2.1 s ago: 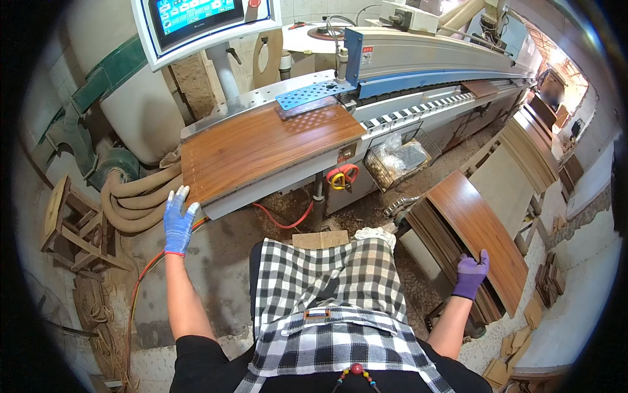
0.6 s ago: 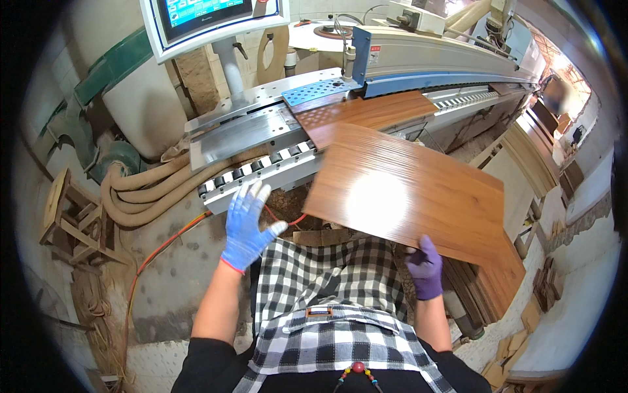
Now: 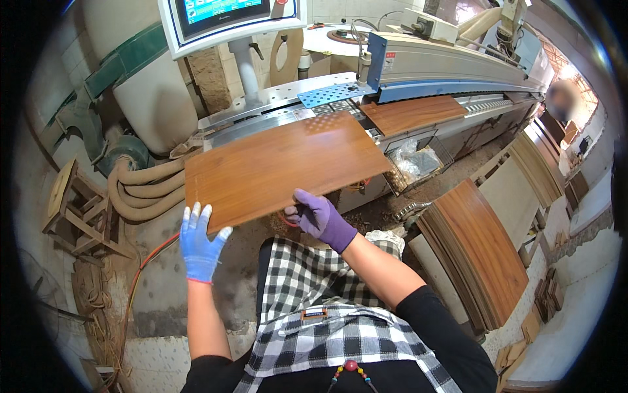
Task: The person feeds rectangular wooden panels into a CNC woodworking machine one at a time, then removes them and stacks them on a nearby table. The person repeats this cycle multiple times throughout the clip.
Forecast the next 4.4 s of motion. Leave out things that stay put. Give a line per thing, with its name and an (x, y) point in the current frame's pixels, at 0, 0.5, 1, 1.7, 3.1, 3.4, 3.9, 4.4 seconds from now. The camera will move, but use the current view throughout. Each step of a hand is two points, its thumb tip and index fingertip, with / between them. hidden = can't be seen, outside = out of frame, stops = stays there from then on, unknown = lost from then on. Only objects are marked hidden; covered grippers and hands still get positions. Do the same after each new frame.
brown wood-grain panel: (285, 167) (286, 143) (289, 138) hidden (292, 142) (310, 138) (349, 126) (499, 101)
brown wood-grain panel: (481, 246) (481, 246) (481, 246) (490, 243) (485, 238) (485, 239) (483, 240) (407, 200)
left hand: (229, 231)/(206, 209) (233, 189)/(214, 171) (223, 189)/(207, 172) unknown
right hand: (299, 199)/(289, 190) (450, 226)/(465, 214) (441, 258)/(453, 249) (485, 254)/(481, 250) (486, 257)/(481, 255) (490, 259)/(482, 255) (482, 262)/(479, 258) (395, 245)/(387, 242)

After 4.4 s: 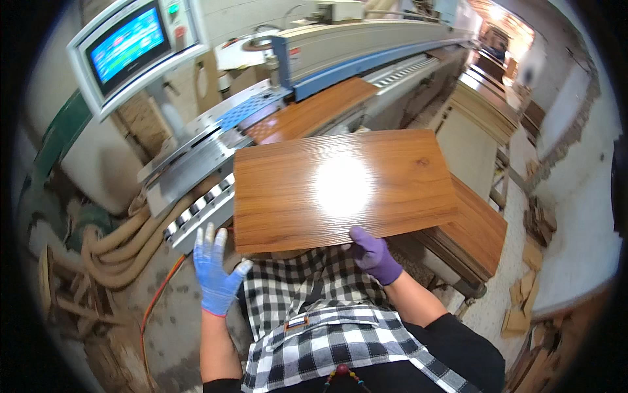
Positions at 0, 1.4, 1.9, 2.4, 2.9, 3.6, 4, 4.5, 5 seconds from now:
brown wood-grain panel: (345, 189) (204, 169) (211, 168) (230, 163) (225, 167) (209, 171) (240, 150) (406, 55) (406, 55)
brown wood-grain panel: (476, 226) (476, 226) (476, 226) (459, 203) (448, 202) (443, 200) (443, 201) (396, 193) (247, 200)
left hand: (251, 262)/(222, 231) (184, 232)/(163, 221) (185, 229)/(166, 218) (178, 229)/(161, 218) (161, 248)/(150, 234) (172, 241)/(155, 226) (206, 211)/(188, 196) (223, 216)/(202, 194) (219, 276)/(188, 255)
right hand: (351, 234)/(343, 234) (415, 225)/(423, 207) (444, 228)/(426, 229) (447, 218)/(438, 213) (449, 221)/(436, 217) (451, 218)/(438, 218) (451, 219)/(440, 218) (425, 227)/(419, 227) (263, 244)/(256, 242)

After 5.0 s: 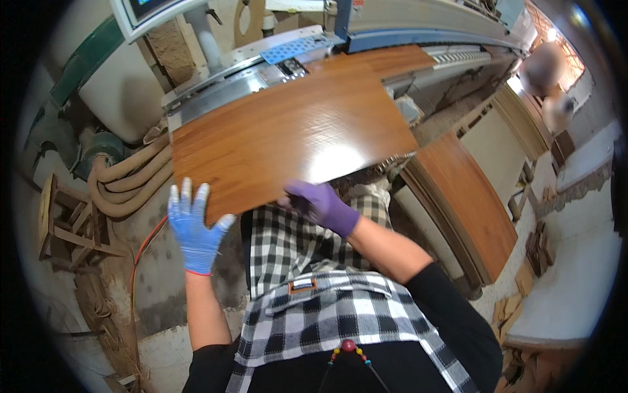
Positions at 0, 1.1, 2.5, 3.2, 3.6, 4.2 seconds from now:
brown wood-grain panel: (289, 138) (255, 106) (254, 103) (264, 98) (277, 90) (325, 73)
left hand: (232, 215)/(203, 187) (198, 161)/(178, 148) (176, 177)/(166, 161) (190, 169)/(174, 153) (204, 159)/(186, 143) (249, 139)/(231, 117)
right hand: (288, 190)/(281, 186) (438, 214)/(455, 198) (440, 220)/(457, 201) (472, 237)/(454, 234) (467, 239)/(454, 237) (468, 253)/(462, 247)

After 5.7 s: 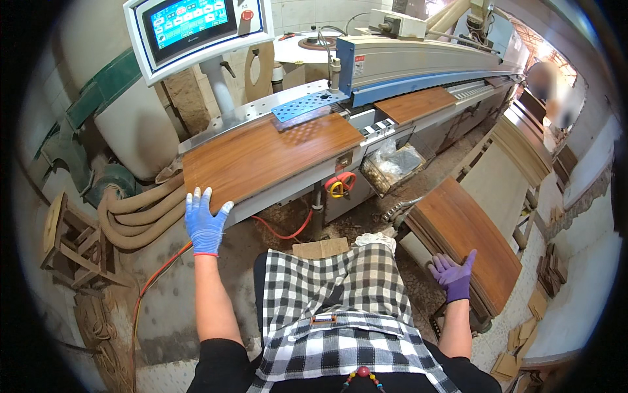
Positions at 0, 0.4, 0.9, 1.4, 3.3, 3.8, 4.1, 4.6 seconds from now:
brown wood-grain panel: (272, 157) (270, 157) (268, 157) (270, 158) (330, 136) (457, 94) stops
brown wood-grain panel: (471, 239) (471, 239) (471, 239) (471, 239) (463, 243) (432, 214) (332, 198) (265, 168)
left hand: (230, 205)/(206, 190) (229, 206)/(206, 191) (208, 217)/(193, 204) (207, 216)/(195, 202) (264, 188)/(242, 169) (273, 226)/(248, 197) (273, 262)/(248, 229) (214, 223)/(193, 210)
right hand: (475, 250)/(442, 253) (467, 255)/(446, 255) (466, 258)/(454, 256) (465, 259)/(455, 257) (478, 284)/(467, 280) (464, 271)/(458, 265) (387, 232)/(380, 228) (365, 198)/(344, 201)

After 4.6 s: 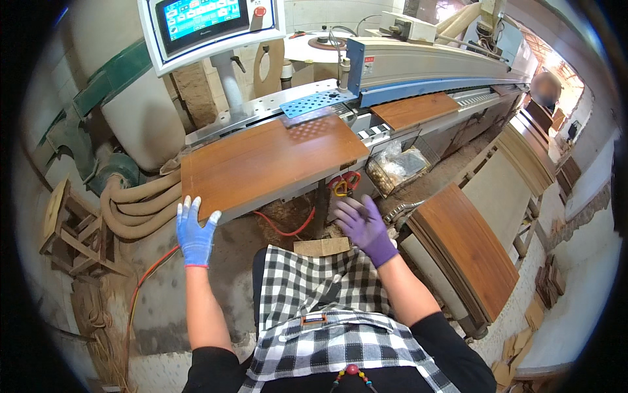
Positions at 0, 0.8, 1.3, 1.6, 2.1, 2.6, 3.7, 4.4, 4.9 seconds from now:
brown wood-grain panel: (270, 162) (270, 153) (272, 152) (277, 150) (283, 148) (287, 145) (464, 96) stops
brown wood-grain panel: (469, 246) (469, 246) (469, 246) (469, 246) (469, 246) (469, 246) (459, 247) (303, 191) (268, 159)
left hand: (216, 215)/(196, 201) (222, 201)/(201, 188) (207, 209)/(194, 193) (205, 209)/(193, 194) (204, 209)/(192, 193) (205, 209)/(192, 193) (264, 194)/(244, 168) (252, 254)/(227, 228) (219, 208)/(200, 189)
right hand: (368, 198)/(347, 199) (465, 267)/(456, 265) (463, 269)/(458, 269) (463, 270)/(458, 269) (462, 270)/(458, 269) (461, 270)/(457, 269) (466, 287)/(462, 283) (335, 220)/(326, 220) (394, 210)/(371, 212)

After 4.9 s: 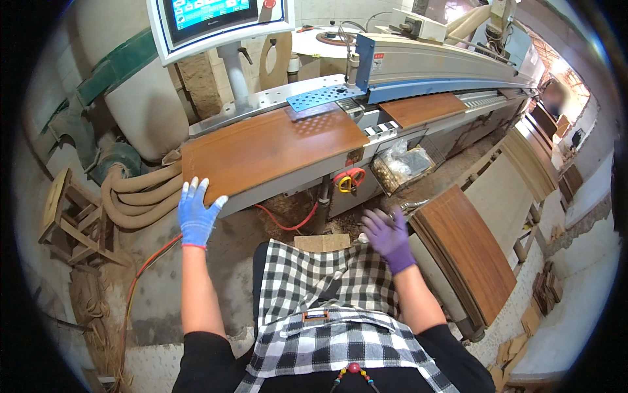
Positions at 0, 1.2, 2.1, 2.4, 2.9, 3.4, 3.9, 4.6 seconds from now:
brown wood-grain panel: (273, 152) (277, 148) (279, 147) (278, 146) (294, 143) (333, 132) (372, 123) (372, 123)
brown wood-grain panel: (468, 249) (468, 249) (468, 249) (468, 249) (468, 249) (462, 251) (455, 243) (287, 178)
left hand: (221, 200)/(203, 181) (209, 202)/(194, 186) (206, 202)/(194, 186) (207, 203)/(193, 185) (228, 194)/(206, 172) (279, 175)/(254, 150) (260, 202)/(242, 175) (227, 234)/(204, 210)
right hand: (397, 208)/(374, 209) (462, 270)/(458, 269) (462, 269)/(458, 269) (462, 269)/(457, 269) (462, 271)/(452, 269) (461, 284)/(451, 282) (467, 293)/(462, 286) (329, 189)/(317, 194)

